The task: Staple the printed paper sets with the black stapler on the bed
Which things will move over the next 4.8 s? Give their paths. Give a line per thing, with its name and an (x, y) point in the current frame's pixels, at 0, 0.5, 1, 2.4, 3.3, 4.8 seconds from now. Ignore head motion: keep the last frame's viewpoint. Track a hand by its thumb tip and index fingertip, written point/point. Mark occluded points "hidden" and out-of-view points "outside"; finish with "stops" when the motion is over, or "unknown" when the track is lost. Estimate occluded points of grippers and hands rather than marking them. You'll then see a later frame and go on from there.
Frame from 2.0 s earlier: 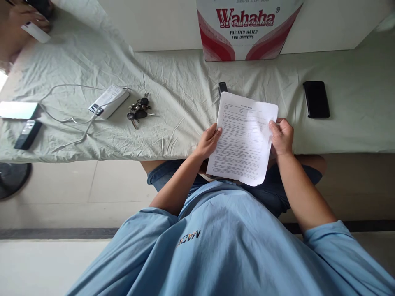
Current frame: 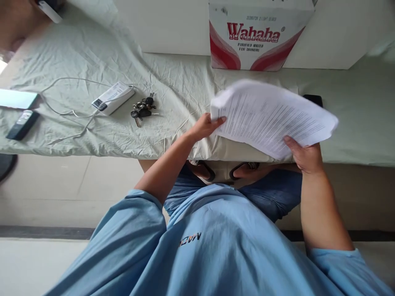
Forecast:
stack of printed white papers: (270, 119) (271, 119) (274, 127) (264, 135) (270, 146) (252, 130)
left hand: (226, 118)/(222, 122) (228, 119)/(226, 126) (230, 123)/(225, 126) (219, 114)/(229, 102) (220, 112)/(223, 108) (218, 123)/(221, 123)
right hand: (282, 137)/(287, 127) (278, 149)/(278, 147) (284, 147)/(289, 135) (261, 159)/(263, 156) (260, 175)/(261, 173) (274, 131)/(278, 129)

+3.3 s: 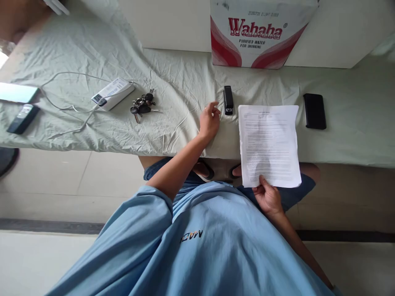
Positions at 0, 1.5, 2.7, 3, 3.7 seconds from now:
stack of printed white papers: (269, 146) (252, 129) (252, 137) (256, 140) (253, 137)
left hand: (221, 111)/(224, 106) (218, 121)/(221, 122) (226, 128)/(227, 131) (226, 129)/(227, 131) (232, 127)/(232, 129)
right hand: (259, 174)/(260, 172) (274, 130)/(278, 129) (284, 132)/(286, 134) (293, 132)/(295, 129) (280, 130)/(285, 136)

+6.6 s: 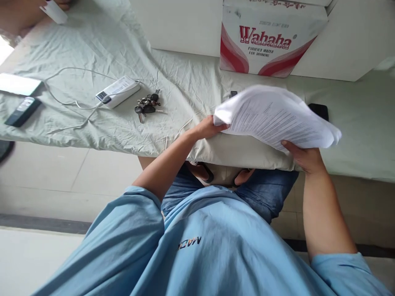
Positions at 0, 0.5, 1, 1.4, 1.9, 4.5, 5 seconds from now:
stack of printed white papers: (275, 118) (293, 134) (273, 133) (276, 139) (280, 131) (285, 144) (258, 130)
right hand: (278, 144)/(289, 131) (294, 150)/(300, 140) (286, 160)/(289, 148) (273, 182)/(273, 174) (283, 159)/(288, 151) (262, 172)/(265, 170) (305, 153)/(296, 147)

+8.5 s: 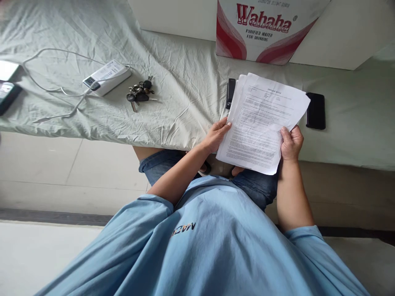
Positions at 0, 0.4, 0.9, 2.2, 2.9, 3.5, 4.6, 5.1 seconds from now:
stack of printed white papers: (262, 123) (261, 124) (261, 126) (256, 130) (254, 129) (252, 129) (289, 96) (273, 118)
left hand: (234, 121)/(238, 122) (234, 121)/(239, 123) (234, 121)/(237, 122) (234, 129)/(233, 115) (231, 119)/(231, 120) (236, 124)/(238, 121) (229, 108)/(226, 99) (224, 115)/(222, 105)
right hand: (282, 128)/(281, 125) (281, 128)/(280, 127) (280, 130)/(280, 129) (280, 127)/(283, 130) (286, 125)/(285, 128) (282, 124)/(282, 129) (294, 145)/(298, 143) unknown

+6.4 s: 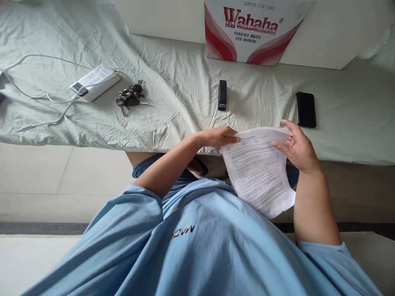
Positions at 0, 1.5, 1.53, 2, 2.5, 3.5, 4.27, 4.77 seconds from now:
stack of printed white papers: (259, 169) (257, 160) (258, 160) (246, 147) (245, 144) (243, 141) (253, 147) (247, 124)
left hand: (244, 144)/(234, 148) (234, 119)/(233, 136) (234, 119)/(234, 136) (230, 101)/(226, 116) (221, 108)/(215, 105) (218, 103)/(223, 96) (216, 101)/(219, 93) (229, 119)/(223, 126)
right hand: (271, 143)/(279, 128) (291, 108)/(284, 126) (291, 107)/(283, 125) (275, 109)/(273, 119) (260, 110)/(272, 120) (264, 110)/(269, 116) (276, 114)/(278, 119) (277, 109)/(275, 108)

